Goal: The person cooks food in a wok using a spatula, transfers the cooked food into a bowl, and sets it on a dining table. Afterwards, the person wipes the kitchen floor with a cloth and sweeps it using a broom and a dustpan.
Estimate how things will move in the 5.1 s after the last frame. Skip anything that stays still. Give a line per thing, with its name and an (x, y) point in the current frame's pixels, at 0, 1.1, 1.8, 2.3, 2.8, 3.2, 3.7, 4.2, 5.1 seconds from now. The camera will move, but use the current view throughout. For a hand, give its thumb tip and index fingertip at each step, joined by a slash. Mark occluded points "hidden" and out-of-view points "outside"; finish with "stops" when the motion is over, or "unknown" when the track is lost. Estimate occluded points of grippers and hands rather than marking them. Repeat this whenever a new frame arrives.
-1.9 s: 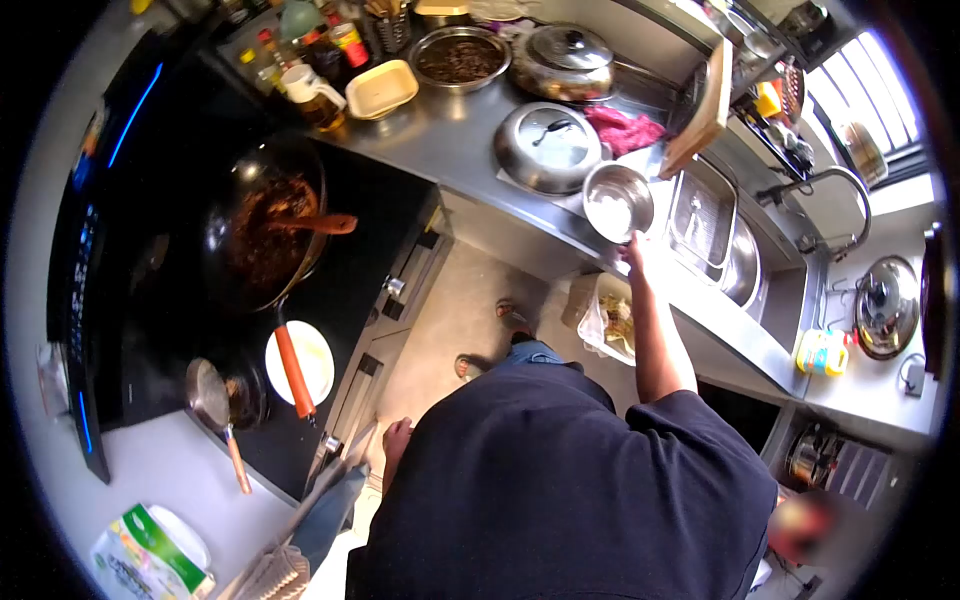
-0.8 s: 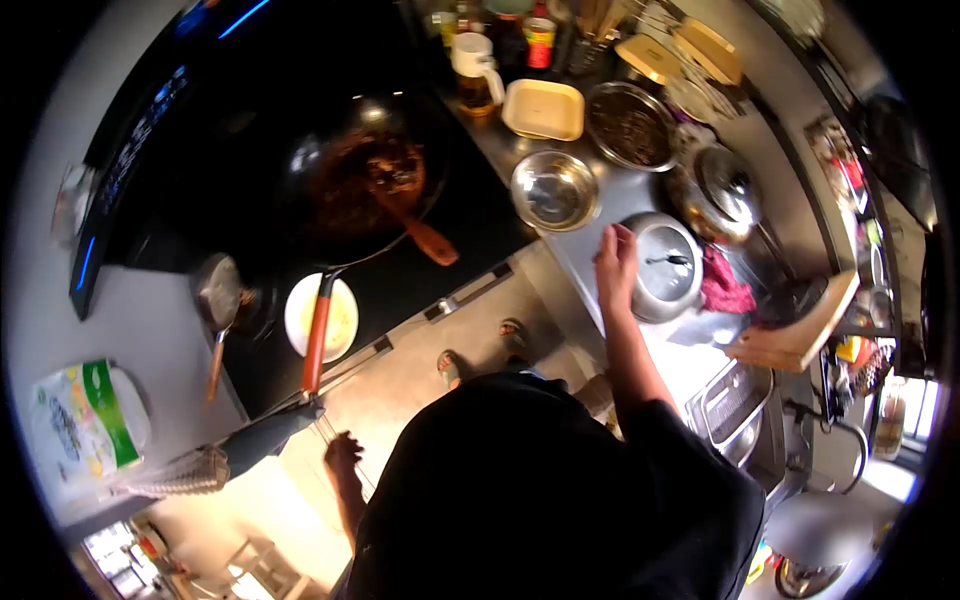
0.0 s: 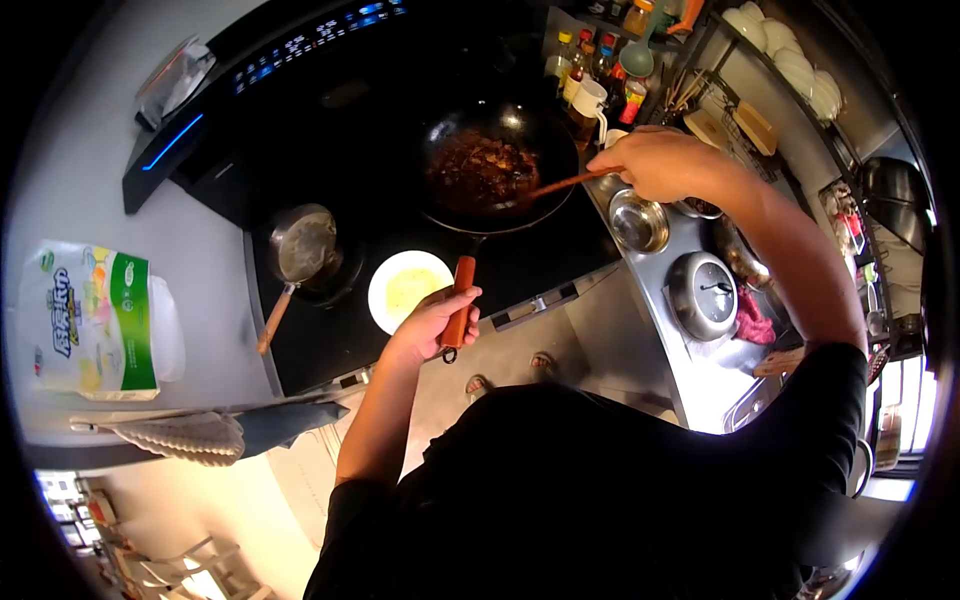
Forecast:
wooden spatula: (558, 184) (514, 172) (518, 146) (524, 203) (499, 187) (456, 196) (471, 201) (459, 153) (549, 162)
left hand: (472, 288)/(480, 295) (461, 314)/(445, 306) (423, 302)/(418, 298) (461, 314)/(448, 318) (460, 311)/(448, 316) (452, 318)/(451, 313) (463, 302)/(451, 301) (468, 307)/(453, 311) (456, 308)/(433, 308)
right hand: (623, 180)/(599, 164) (543, 183)/(542, 177) (578, 140)/(554, 130) (566, 191)/(559, 187) (533, 181)/(537, 181) (489, 218)/(476, 219) (513, 213)/(506, 199) (486, 168)/(494, 160) (591, 144)/(594, 142)

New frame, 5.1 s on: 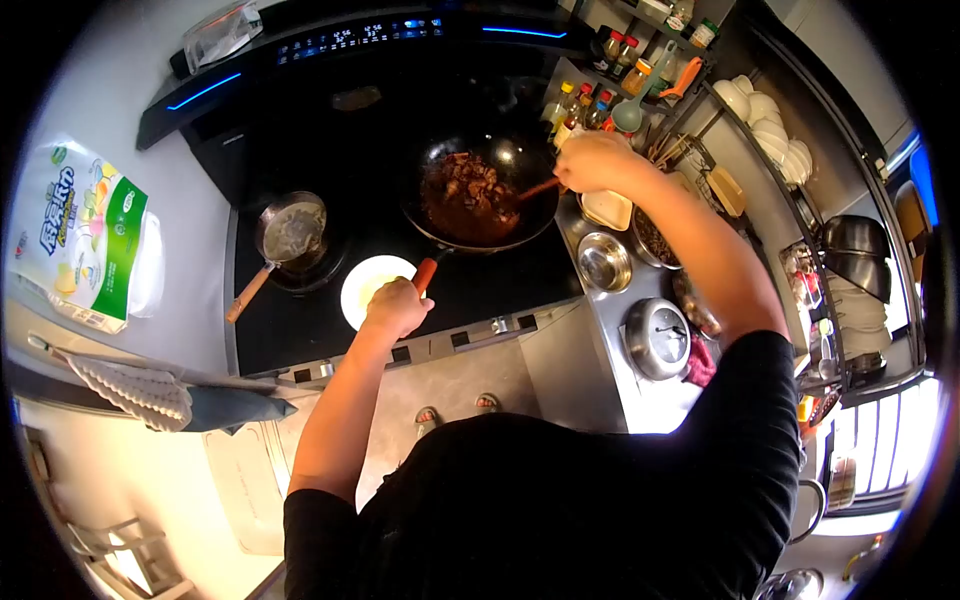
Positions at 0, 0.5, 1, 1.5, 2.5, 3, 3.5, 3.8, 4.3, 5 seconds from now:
wooden spatula: (535, 189) (505, 178) (537, 153) (507, 133) (502, 214) (497, 229) (499, 181) (499, 160) (575, 209) (522, 186)
left hand: (429, 307)/(407, 304) (411, 305)/(400, 297) (405, 303)/(392, 293) (398, 297)/(394, 291) (413, 304)/(402, 307) (410, 304)/(402, 307) (417, 306)/(407, 311) (441, 305)/(427, 311) (433, 303)/(413, 305) (433, 305)/(415, 308)
right hand: (575, 177)/(578, 176) (543, 187)/(533, 177) (584, 158)/(580, 152) (551, 121)/(538, 115) (534, 231)/(539, 226) (544, 230)/(543, 227) (539, 182)/(535, 184) (528, 177)/(530, 175) (618, 217)/(611, 206) (554, 202)/(551, 193)

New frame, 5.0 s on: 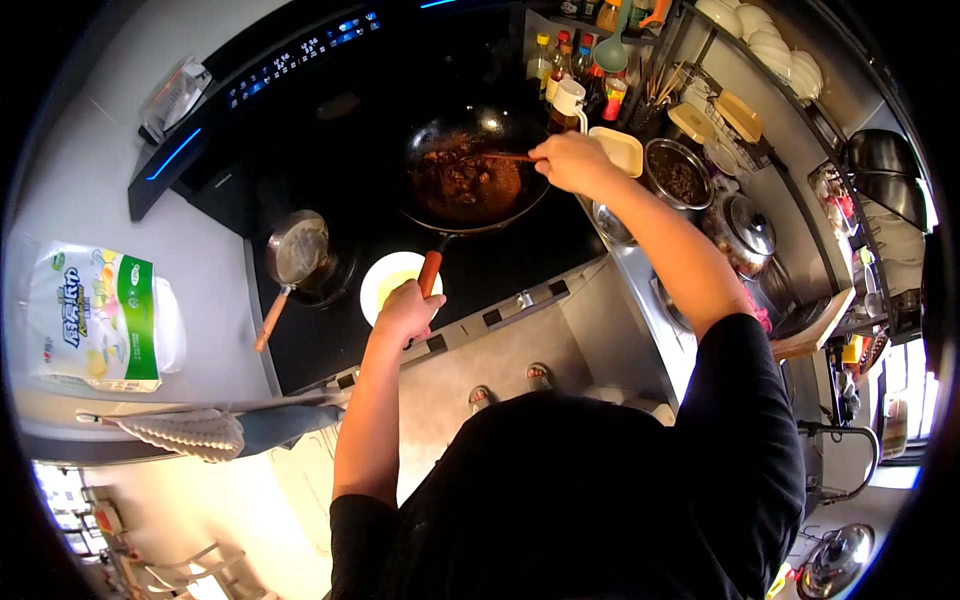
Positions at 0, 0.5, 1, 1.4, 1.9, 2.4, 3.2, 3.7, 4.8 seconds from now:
wooden spatula: (507, 156) (542, 193) (542, 193) (542, 193) (523, 174) (469, 187) (515, 186) (535, 203) (535, 203)
white bowl with yellow residue: (399, 289) (399, 289) (399, 289) (399, 289) (399, 289) (399, 289) (399, 289) (403, 293) (755, 467)
left hand: (441, 298)/(425, 304) (433, 305)/(407, 308) (430, 317)/(400, 312) (433, 312)/(402, 307) (460, 300)/(447, 313) (461, 299)/(452, 308) (384, 336)/(387, 337) (394, 324)/(387, 324) (750, 467)/(752, 459)
right hand: (545, 166)/(540, 157) (567, 236)/(572, 209) (517, 296)/(520, 307) (608, 243)/(611, 242) (571, 175)/(568, 164) (498, 199)/(506, 200) (531, 210)/(530, 189) (596, 258)/(616, 237) (703, 527)/(702, 521)

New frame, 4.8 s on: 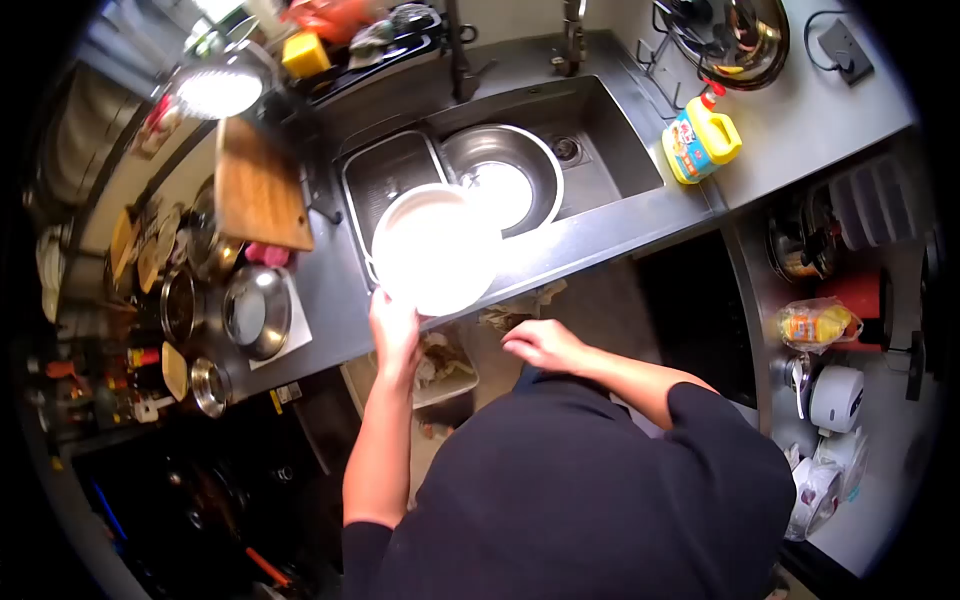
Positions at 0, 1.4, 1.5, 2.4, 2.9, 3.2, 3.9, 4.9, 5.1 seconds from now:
wooden spatula: (208, 481) (208, 481) (208, 481) (208, 481) (208, 481) (208, 481) (208, 481) (188, 512) (187, 492)
white bowl with yellow residue: (435, 249) (522, 184) (520, 188) (522, 180) (522, 180) (522, 180) (522, 180) hidden hidden
left hand: (409, 291)/(405, 278) (511, 201)/(508, 206) (504, 199)/(503, 204) (409, 497)/(414, 502) (418, 514)/(430, 521) (452, 536)/(457, 535) (405, 567)/(415, 555) (266, 557)/(269, 556) (271, 563)/(265, 565)
right hand: (512, 347)/(508, 340) (664, 285)/(660, 285) (659, 282)/(655, 281) (577, 143)/(579, 141) (577, 137)/(580, 137) (576, 96)/(572, 101) (311, 456)/(318, 446) (165, 501)/(168, 503) (172, 484)/(170, 479)

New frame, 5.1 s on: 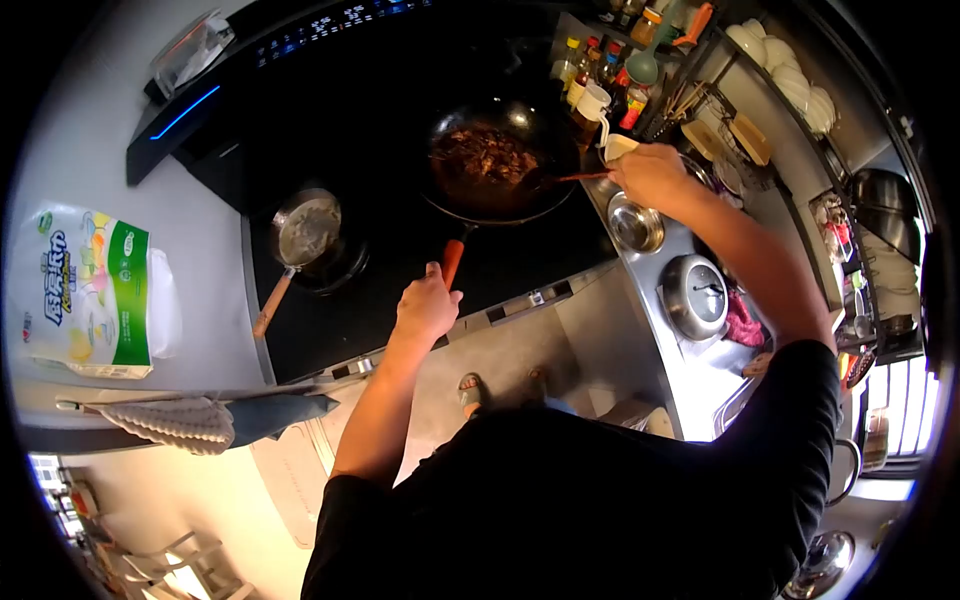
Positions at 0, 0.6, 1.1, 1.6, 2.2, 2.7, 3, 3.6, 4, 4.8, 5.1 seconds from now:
wooden spatula: (571, 177) (562, 131) (587, 110) (519, 118) (504, 170) (522, 207) (514, 161) (570, 184) (586, 198) (611, 194) (582, 190)
left hand: (455, 295)/(433, 273) (446, 297)/(425, 280) (429, 294)/(420, 281) (438, 296)/(420, 282) (450, 287)/(422, 280) (449, 293)/(423, 283) (446, 300)/(416, 284) (483, 337)/(493, 344) (529, 296)/(541, 301) (509, 309)/(533, 320) (439, 281)/(485, 303)
right hand: (623, 182)/(619, 176) (609, 129)/(600, 114) (627, 97)/(627, 92) (568, 104)/(556, 92) (573, 168)/(543, 162) (571, 214)/(573, 210) (561, 160)/(563, 162) (620, 197)/(618, 188) (625, 220)/(626, 208) (668, 217)/(667, 204) (630, 202)/(627, 190)

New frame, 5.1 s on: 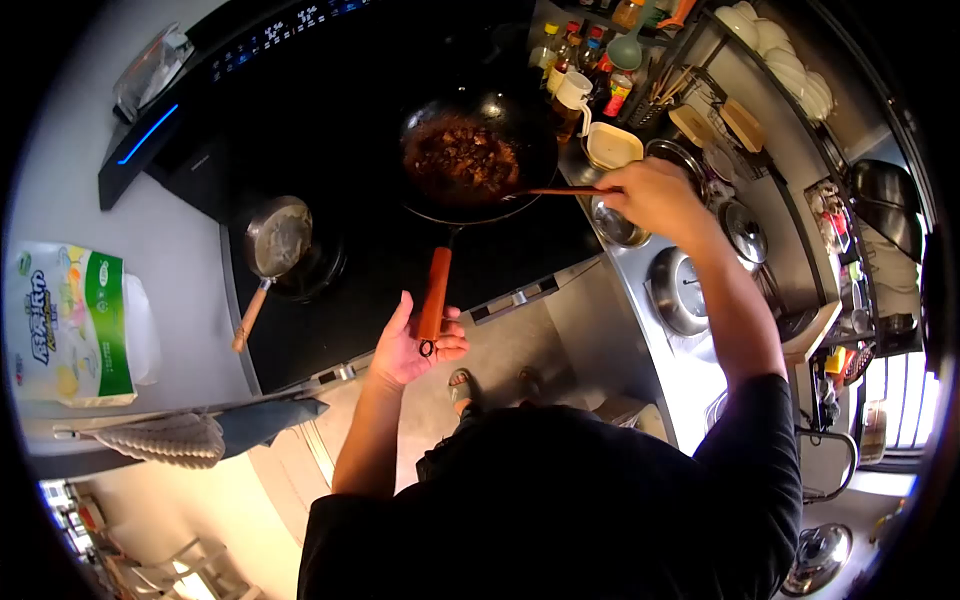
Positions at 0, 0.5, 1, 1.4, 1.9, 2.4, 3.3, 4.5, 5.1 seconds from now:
black wok with orange handle: (471, 156) (472, 158) (472, 157) (516, 143) (567, 143) (579, 150) (571, 156) (581, 160) (591, 154)
wooden spatula: (555, 190) (569, 194) (536, 125) (593, 148) (657, 155) (681, 162) (683, 180) (699, 187) (700, 215)
left hand: (408, 293)/(456, 313) (455, 279)/(451, 297) (469, 317)/(456, 314) (511, 312)/(501, 311) (562, 311)/(553, 307) (585, 315)/(577, 315) (584, 321)/(576, 321) (607, 331)/(600, 333) (619, 326)/(612, 329)
right hand: (610, 200)/(606, 187) (614, 217)/(610, 195) (567, 143)/(568, 138) (630, 170)/(623, 157) (688, 180)/(685, 173) (711, 191)/(707, 177) (721, 194)/(714, 183) (728, 203)/(722, 195) (727, 221)/(722, 214)

